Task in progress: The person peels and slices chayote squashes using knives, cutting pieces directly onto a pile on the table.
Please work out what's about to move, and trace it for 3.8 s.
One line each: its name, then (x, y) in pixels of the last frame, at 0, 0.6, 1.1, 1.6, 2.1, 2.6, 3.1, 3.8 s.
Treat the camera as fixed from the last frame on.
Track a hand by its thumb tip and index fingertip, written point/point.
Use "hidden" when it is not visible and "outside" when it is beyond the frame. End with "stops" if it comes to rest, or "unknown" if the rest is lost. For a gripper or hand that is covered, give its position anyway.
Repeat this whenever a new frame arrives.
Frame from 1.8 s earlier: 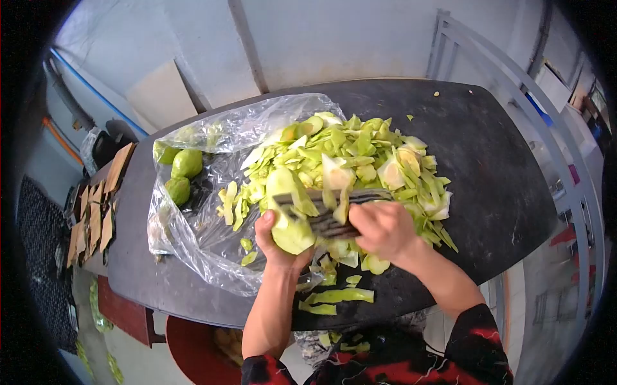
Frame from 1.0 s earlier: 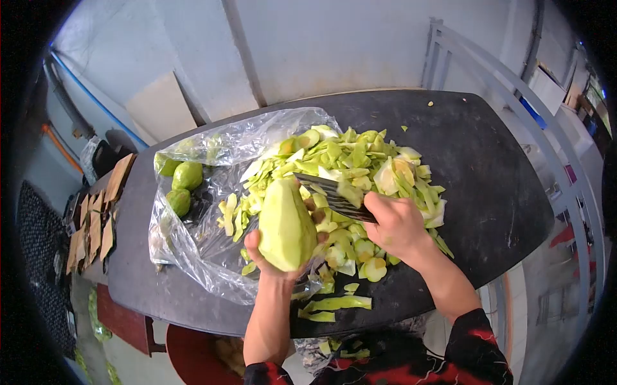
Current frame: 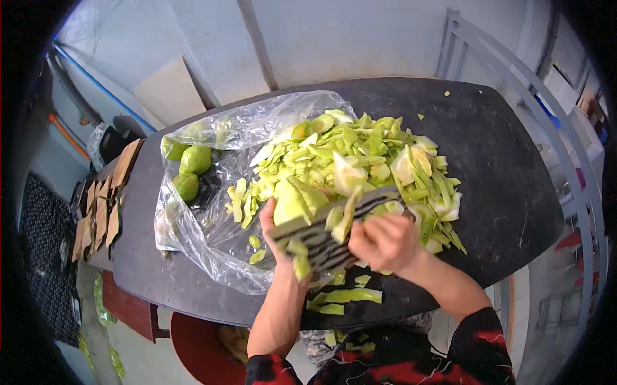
pale green peeled chayote: (298, 205) (295, 209) (302, 204) (312, 220) (300, 202) (293, 210) (302, 213) (298, 208)
cleaver with striped blade: (333, 236) (348, 219) (342, 230) (365, 182) (334, 236) (345, 211) (345, 220) (357, 189)
left hand: (265, 198)/(303, 183) (265, 198)/(295, 178) (277, 207)/(305, 189) (285, 212)/(322, 185) (270, 199)/(301, 182) (267, 201)/(295, 178) (276, 210)/(311, 184) (263, 202)/(295, 176)
right hand: (358, 230)/(362, 234) (374, 217)/(375, 218) (373, 221)/(377, 226) (387, 192)/(385, 191) (361, 229)/(365, 232) (370, 215)/(372, 217) (373, 223)/(375, 222) (382, 201)/(382, 198)

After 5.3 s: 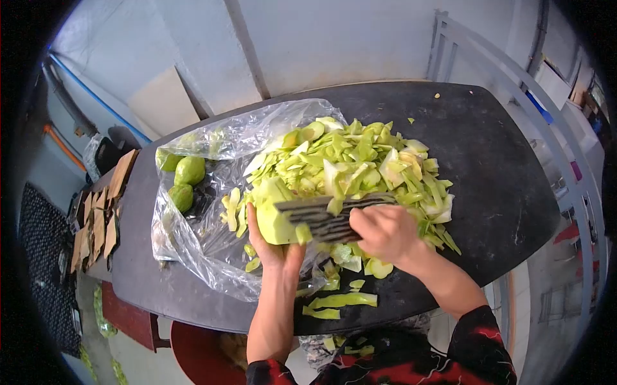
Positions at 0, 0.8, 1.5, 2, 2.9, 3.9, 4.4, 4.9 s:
pale green peeled chayote: (277, 212) (284, 218) (290, 218) (288, 213) (298, 227) (291, 213) (288, 213) (282, 216)
cleaver with striped blade: (331, 219) (338, 218) (345, 192) (324, 243) (344, 194) (322, 244) (332, 226) (332, 223)
left hand: (246, 205)/(274, 186) (254, 209)/(281, 188) (254, 208)/(289, 186) (255, 206)/(291, 195) (262, 213)/(296, 191) (257, 209)/(300, 201) (257, 210)/(289, 198) (251, 214)/(281, 193)
right hand: (362, 221)/(359, 220) (367, 223)/(369, 225) (375, 208)/(377, 203) (352, 234)/(356, 240) (369, 208)/(368, 206) (345, 243)/(349, 245) (349, 229)/(352, 231) (358, 224)/(362, 224)

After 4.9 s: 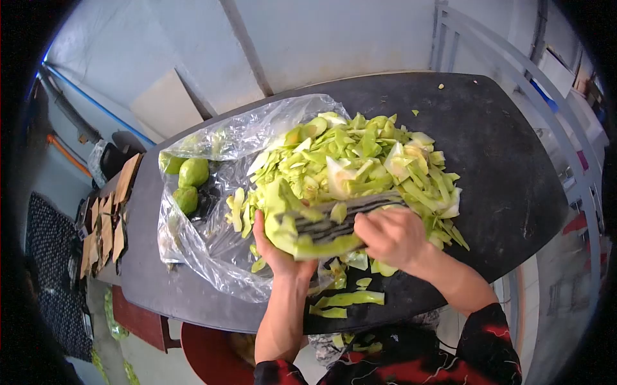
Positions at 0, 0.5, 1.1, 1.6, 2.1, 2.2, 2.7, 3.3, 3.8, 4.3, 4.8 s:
pale green peeled chayote: (284, 217) (291, 214) (299, 223) (280, 215) (283, 220) (284, 220) (276, 221) (305, 230) (285, 218) stops
cleaver with striped blade: (335, 222) (334, 230) (345, 185) (333, 245) (325, 249) (323, 249) (336, 226) (351, 184) (328, 251) (326, 246) (330, 234)
left hand: (253, 215)/(283, 193) (258, 217)/(289, 191) (259, 217)/(298, 191) (248, 216)/(286, 199) (250, 218)/(291, 205) (251, 218)/(292, 205) (246, 219)/(276, 193) (263, 225)/(312, 199) (252, 218)/(299, 195) (255, 216)/(295, 197) (256, 215)/(287, 194)
right hand: (363, 223)/(366, 223) (362, 233)/(365, 235) (375, 202)/(376, 197) (358, 242)/(359, 239) (349, 248)/(351, 246) (348, 249)/(350, 247) (359, 228)/(358, 224) (375, 201)/(378, 199) (355, 250)/(356, 249) (354, 243)/(356, 248) (361, 236)/(359, 233)

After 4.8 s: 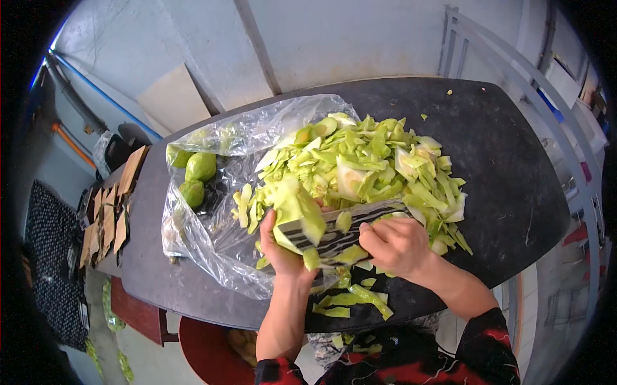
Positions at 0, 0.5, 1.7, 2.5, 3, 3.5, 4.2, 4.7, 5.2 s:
pale green peeled chayote: (298, 214) (318, 225) (291, 214) (308, 218) (309, 212) (325, 224) (298, 223) (302, 223) (304, 224)
cleaver with striped blade: (339, 232) (361, 183) (345, 217) (357, 205) (348, 225) (372, 177) (332, 239) (329, 253) (319, 242)
left hand: (266, 211)/(298, 191) (282, 221)/(321, 194) (263, 209)/(289, 187) (277, 206)/(309, 189) (280, 205)/(309, 195) (293, 205)/(324, 192) (267, 203)/(284, 195) stops
right hand: (370, 235)/(369, 232) (385, 199)/(388, 197) (370, 220)/(372, 218) (382, 207)/(384, 208) (367, 227)/(371, 227) (394, 189)/(394, 189) (348, 256)/(355, 251) (341, 268)/(349, 267) (336, 259)/(344, 259)

